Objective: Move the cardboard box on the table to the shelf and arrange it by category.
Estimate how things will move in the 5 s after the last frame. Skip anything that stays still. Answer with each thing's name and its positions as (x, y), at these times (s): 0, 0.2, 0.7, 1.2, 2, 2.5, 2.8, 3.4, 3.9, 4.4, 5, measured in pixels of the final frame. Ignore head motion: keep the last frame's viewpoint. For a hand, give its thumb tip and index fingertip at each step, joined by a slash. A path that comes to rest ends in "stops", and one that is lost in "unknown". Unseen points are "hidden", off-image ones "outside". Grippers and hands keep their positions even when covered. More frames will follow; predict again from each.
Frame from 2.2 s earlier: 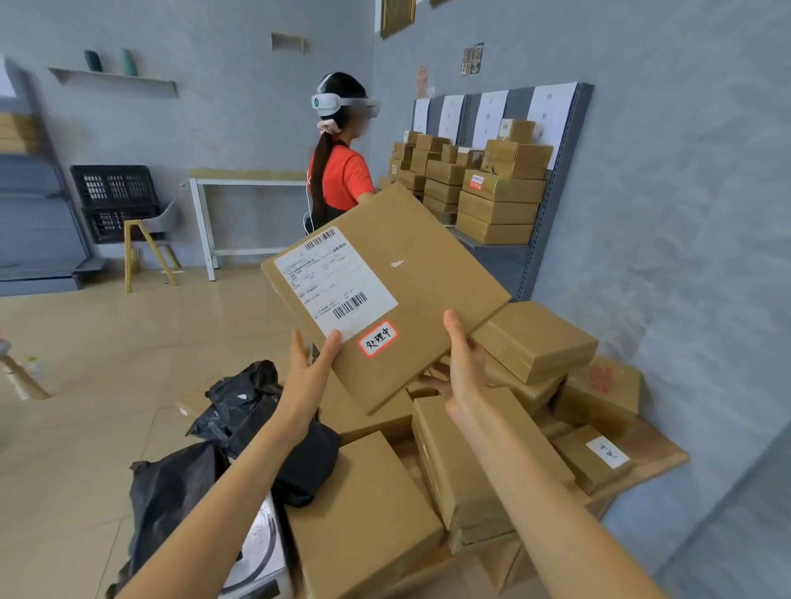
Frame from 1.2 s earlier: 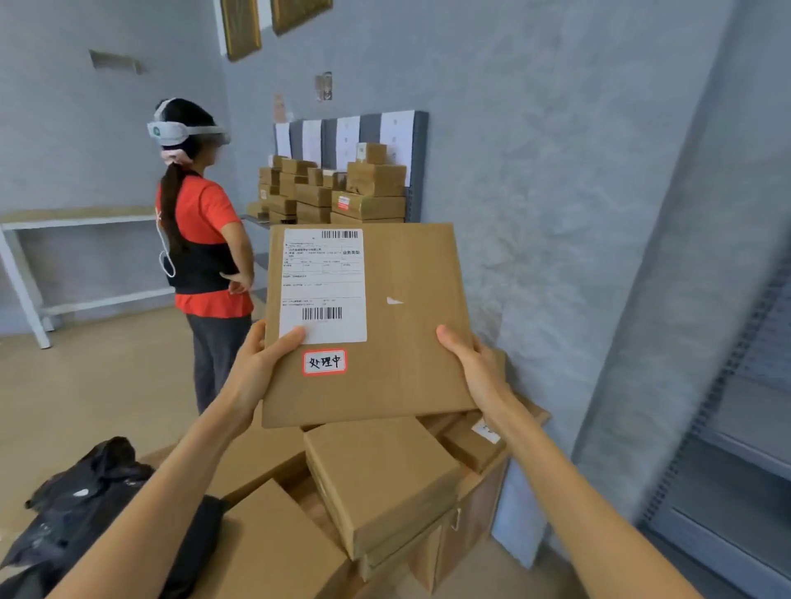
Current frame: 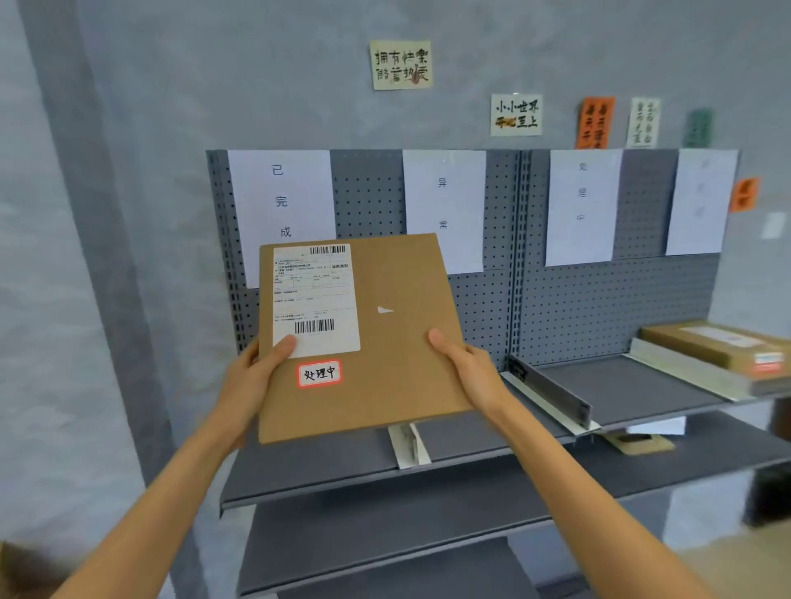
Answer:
cardboard box with corner shipping label and 处理中 sticker: (358, 333) (431, 328) (578, 335) (628, 320) (613, 326) (619, 339) (620, 341) (616, 361) (619, 359) (645, 357) (645, 357)
left hand: (293, 338)/(290, 331) (364, 329)/(361, 322) (510, 325)/(500, 320) (575, 317)/(566, 316) (567, 324)/(560, 331) (570, 339)/(557, 344) (571, 338)/(558, 344) (566, 357)/(553, 359) (560, 350)/(550, 352) (529, 356)/(505, 344) outside
right hand: (429, 334)/(422, 346) (493, 331)/(489, 345) (654, 341)/(643, 357) (692, 318)/(686, 330) (641, 316)/(634, 331) (634, 328)/(626, 346) (632, 332)/(625, 348) (625, 348)/(626, 364) (623, 341)/(625, 349) (581, 334)/(567, 317) (475, 546)/(436, 512)

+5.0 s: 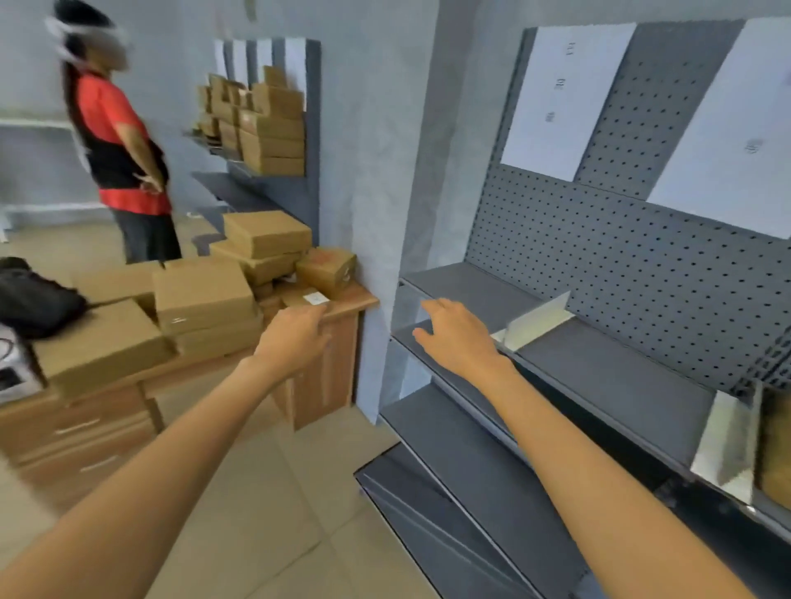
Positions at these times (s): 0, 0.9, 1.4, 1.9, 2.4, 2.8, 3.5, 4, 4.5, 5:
cardboard box with central shipping label and 处理中 sticker: (204, 294) (204, 294) (204, 294) (204, 294) (209, 287) (194, 265) (179, 243) (175, 238) (143, 183) (150, 201)
left hand: (327, 336)/(327, 315) (133, 297)/(117, 277) (151, 297)/(141, 281) (177, 314)/(164, 307) (182, 312)/(171, 308) (156, 263)/(153, 267) (119, 197)/(113, 220) (162, 212)/(140, 197) (93, 175)/(97, 182) (63, 147)/(38, 148)
right hand: (419, 322)/(426, 302) (227, 272)/(227, 256) (234, 280)/(236, 268) (250, 300)/(261, 289) (239, 302)/(254, 299) (223, 257)/(234, 256) (201, 202)/(215, 212) (178, 189)/(191, 187) (186, 184)/(200, 184) (188, 182)/(195, 176)

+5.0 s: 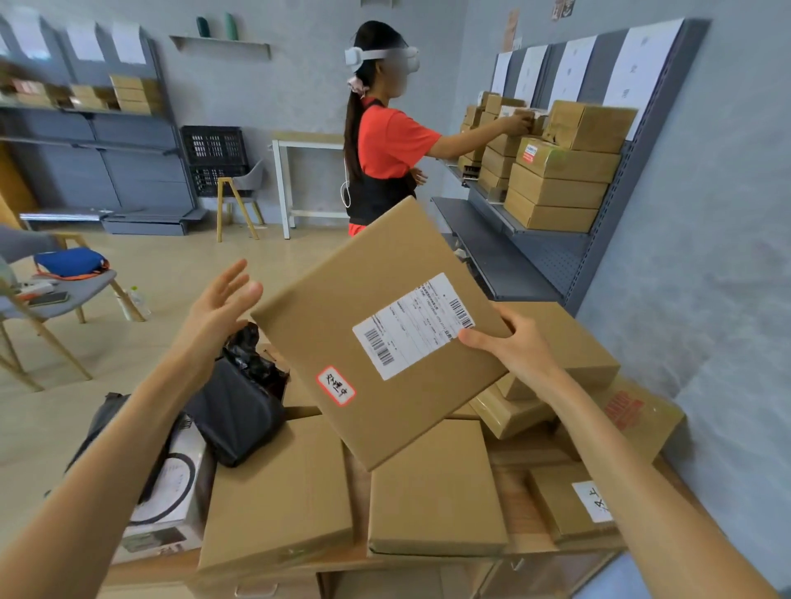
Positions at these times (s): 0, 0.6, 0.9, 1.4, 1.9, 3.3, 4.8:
cardboard box with central shipping label and 处理中 sticker: (383, 331) (376, 349) (366, 305) (462, 325) (716, 370) hidden hidden
left hand: (269, 274)/(250, 254) (303, 347)/(303, 307) (304, 326)/(287, 310) (392, 346)/(386, 339) (626, 389)/(590, 362) unknown
right hand: (457, 331)/(468, 307) (448, 331)/(461, 297) (435, 335)/(487, 302) (508, 373)/(531, 360) outside unknown

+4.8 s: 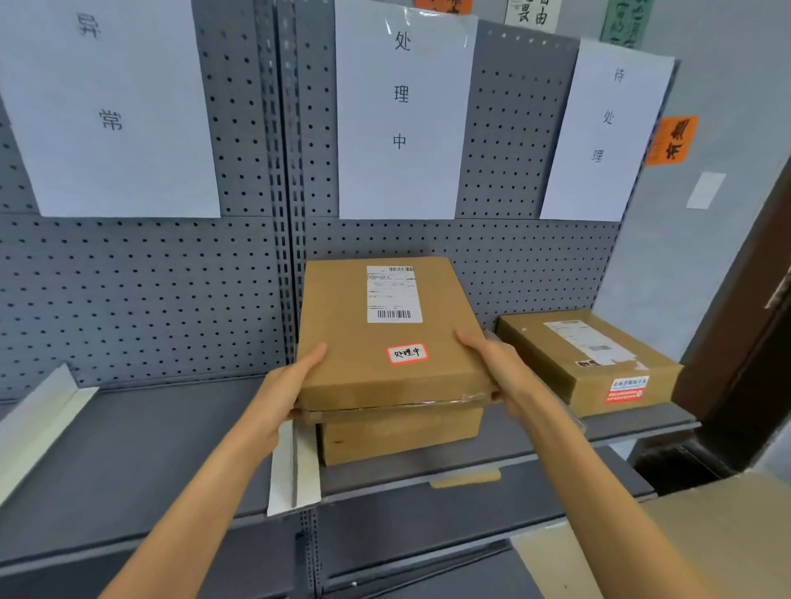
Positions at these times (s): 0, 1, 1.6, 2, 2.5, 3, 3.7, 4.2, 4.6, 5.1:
left hand: (327, 343)/(326, 356) (337, 342)/(335, 361) (319, 330)/(300, 323) (137, 394)/(118, 355) unknown
right hand: (456, 328)/(457, 338) (456, 324)/(461, 337) (456, 294)/(470, 281) (298, 349)/(306, 302) outside unknown

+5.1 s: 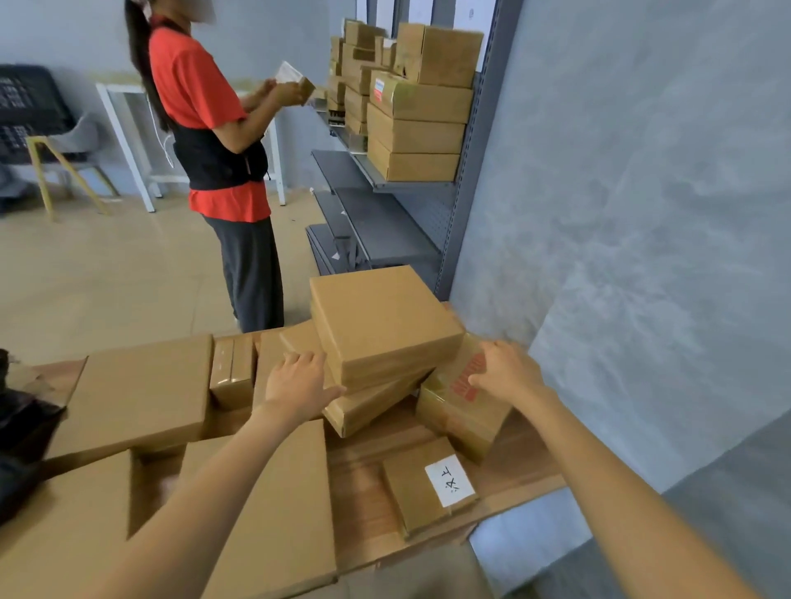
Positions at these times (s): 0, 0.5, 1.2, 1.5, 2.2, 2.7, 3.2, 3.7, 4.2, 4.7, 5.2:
cardboard box with 待处理 sticker: (383, 324) (387, 318) (377, 253) (389, 271) (405, 294) (347, 197) (384, 176) (410, 199) (435, 238) (519, 453) hidden
left hand: (347, 382)/(325, 350) (380, 367)/(338, 333) (334, 221)/(315, 260) (332, 212)/(316, 268) (407, 253)/(364, 220) (307, 190)/(300, 199) (362, 206)/(354, 226) (370, 225)/(351, 225) (368, 273)/(359, 266) (382, 471)/(399, 436) outside
right hand: (467, 375)/(477, 350) (435, 360)/(451, 332) (428, 257)/(445, 231) (440, 231)/(446, 233) (420, 211)/(420, 201) (450, 205)/(462, 206) (430, 210)/(440, 208) (475, 215)/(474, 208) (526, 270)/(522, 262) outside unknown

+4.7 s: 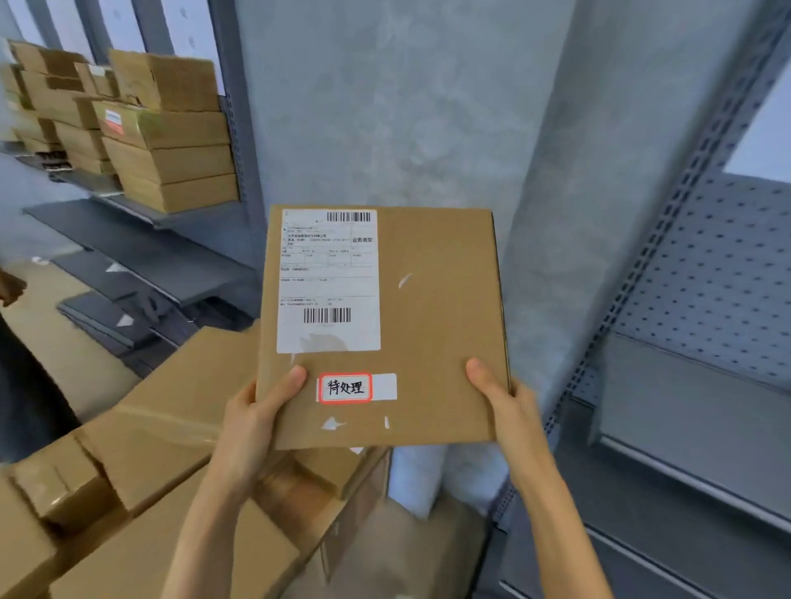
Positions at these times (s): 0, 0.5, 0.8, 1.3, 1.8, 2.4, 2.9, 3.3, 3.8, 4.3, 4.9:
cardboard box with 待处理 sticker: (383, 326) (726, 495) outside hidden hidden hidden hidden hidden hidden hidden hidden
left hand: (313, 371)/(309, 367) (565, 493)/(538, 458) outside unknown
right hand: (464, 361)/(466, 360) outside unknown

